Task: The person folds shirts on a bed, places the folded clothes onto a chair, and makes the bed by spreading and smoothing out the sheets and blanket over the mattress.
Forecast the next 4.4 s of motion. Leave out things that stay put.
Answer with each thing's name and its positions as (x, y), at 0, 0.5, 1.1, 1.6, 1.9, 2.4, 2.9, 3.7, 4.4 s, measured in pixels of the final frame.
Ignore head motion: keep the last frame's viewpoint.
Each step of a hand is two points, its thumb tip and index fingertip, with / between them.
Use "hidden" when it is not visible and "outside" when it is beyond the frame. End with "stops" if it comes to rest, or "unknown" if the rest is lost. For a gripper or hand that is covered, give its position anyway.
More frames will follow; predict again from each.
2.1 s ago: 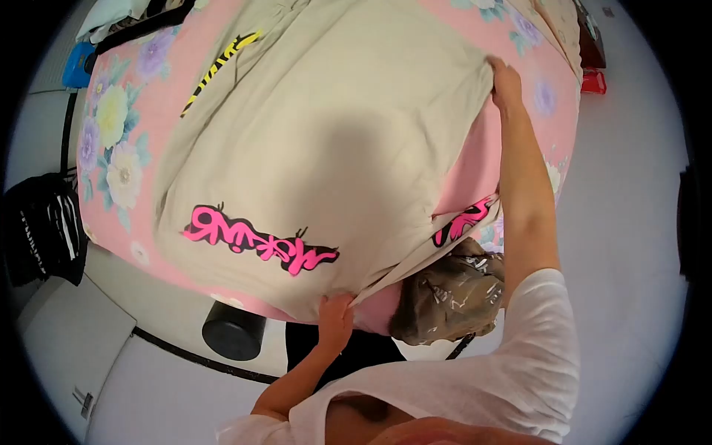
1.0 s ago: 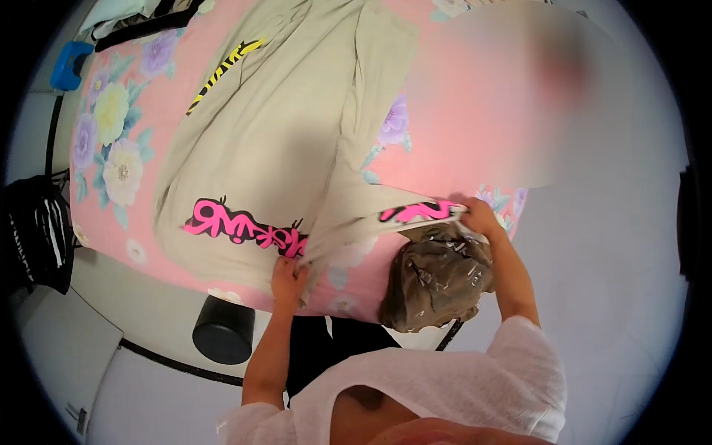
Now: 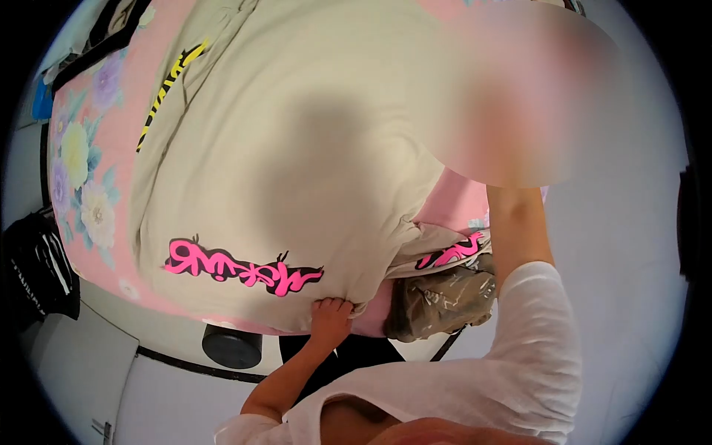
beige long-sleeve shirt with pink and yellow graphics: (300, 150) (279, 144) (267, 153) (238, 181) (223, 195) (236, 173) (227, 159) (195, 154) (161, 152)
left hand: (347, 318)/(349, 309) (286, 326)/(281, 322) (265, 289)/(258, 280) (254, 292)/(253, 281) (255, 309)/(250, 295) (270, 310)/(254, 292) (274, 319)/(267, 296) (128, 246)/(131, 238) (131, 242)/(134, 235)
right hand: (481, 71)/(477, 78) outside (450, 212)/(449, 178) (545, 141)/(550, 131) (514, 46)/(514, 38) (403, 25)/outside (309, 139)/(312, 103) (217, 2)/outside outside

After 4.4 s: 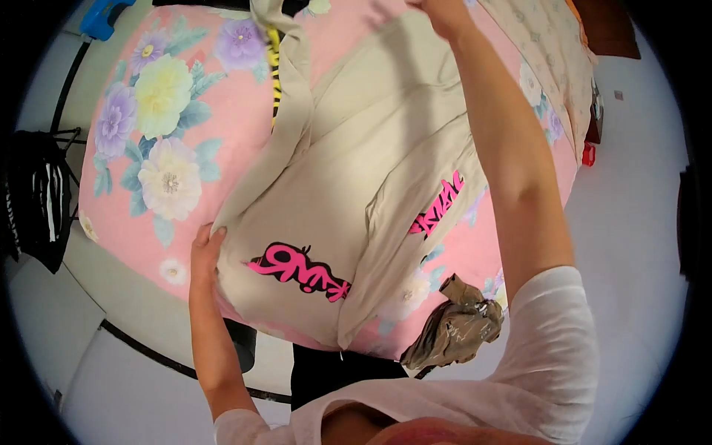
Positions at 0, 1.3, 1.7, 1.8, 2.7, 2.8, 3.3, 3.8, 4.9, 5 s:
beige long-sleeve shirt with pink and yellow graphics: (356, 172) (391, 199) (381, 208) (378, 202) (387, 216) (386, 216) (396, 227) (401, 229) (396, 213) (395, 214)
left hand: (223, 229)/(223, 222) (290, 325)/(289, 321) (327, 311)/(325, 296) (328, 310)/(326, 294) (322, 314)/(334, 295) (315, 315)/(329, 297) (304, 324)/(319, 310) (301, 330)/(320, 318) (302, 326)/(319, 309) (302, 325)/(320, 308)
right hand: outside (511, 104)/(508, 92) (457, 112)/(466, 93) (398, 99)/(407, 75) (475, 116)/(484, 111) (462, 125)/(472, 118) (534, 165)/(520, 148) (517, 208)/(508, 185) (501, 163)/(481, 156) (479, 159)/(471, 154)

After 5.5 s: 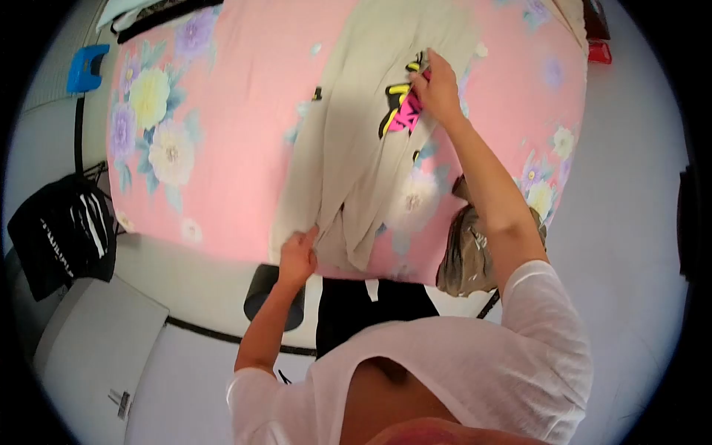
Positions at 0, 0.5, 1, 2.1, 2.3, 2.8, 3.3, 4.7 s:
beige long-sleeve shirt with pink and yellow graphics: (369, 122) (362, 126) (358, 165) (384, 130) (370, 207) (392, 153) (396, 153) hidden
left hand: (308, 249)/(314, 226) (287, 247)/(283, 233) (282, 307)/(279, 296) (327, 212)/(320, 200) (325, 301)/(318, 284) (291, 181)/(269, 155) (346, 171)/(342, 161) unknown
right hand: (416, 74)/(428, 53) (376, 241)/(382, 221) (364, 310)/(356, 306) (398, 230)/(397, 216) (400, 296)/(392, 289) (459, 210)/(447, 204) (419, 189)/(426, 170) (330, 108)/(336, 132)

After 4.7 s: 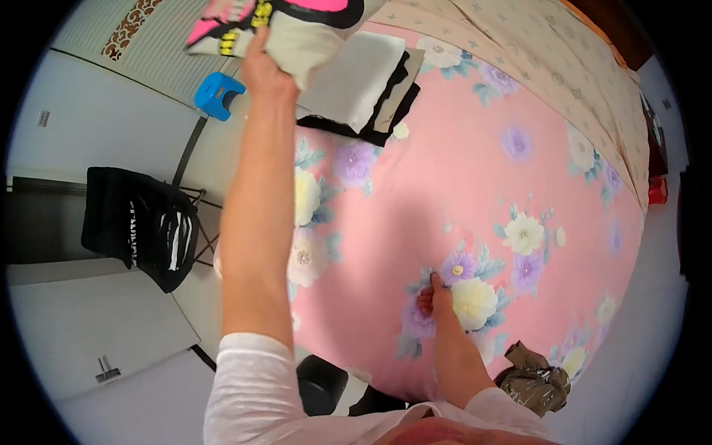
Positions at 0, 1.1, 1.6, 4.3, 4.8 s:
beige long-sleeve shirt with pink and yellow graphics: (289, 28) (315, 71) stops
brown long-sleeve shirt with white scribbles: (534, 384) (534, 384) (529, 402) hidden hidden
left hand: (263, 27)/(278, 15) (436, 377)/(433, 360) (513, 398)/(512, 393) unknown
right hand: (437, 273)/(436, 293) (475, 331)/(470, 326) (538, 407)/(561, 400) unknown

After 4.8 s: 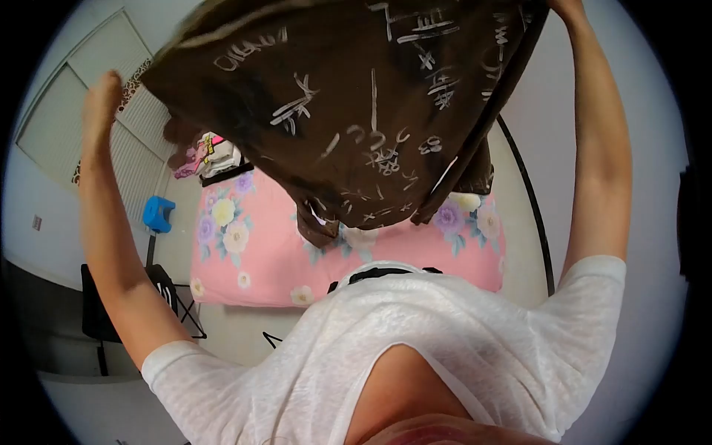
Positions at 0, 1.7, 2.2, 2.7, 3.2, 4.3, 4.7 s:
brown long-sleeve shirt with white scribbles: (362, 111) (352, 107) (353, 118) (362, 133) (339, 153) (362, 132) (391, 118)
left hand: (115, 85)/(114, 79) (126, 100)/(132, 104) (90, 76)/(94, 78) (121, 92)/(132, 84) (106, 97)/(126, 94) (106, 120)/(114, 114) (86, 75)/(99, 54)

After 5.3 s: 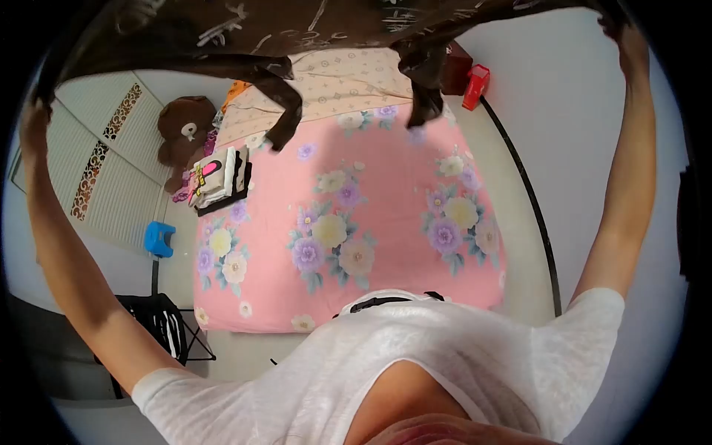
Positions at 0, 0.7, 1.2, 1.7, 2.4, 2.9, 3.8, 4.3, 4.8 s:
brown long-sleeve shirt with white scribbles: (328, 22) (354, 160) (363, 169) (368, 162) (369, 161) (372, 160) (368, 172) (360, 176) (355, 181)
left hand: (46, 94)/(51, 90) (263, 239)/(264, 240) (281, 267)/(281, 269) (348, 208)/(341, 196) (383, 163)/(372, 152) unknown

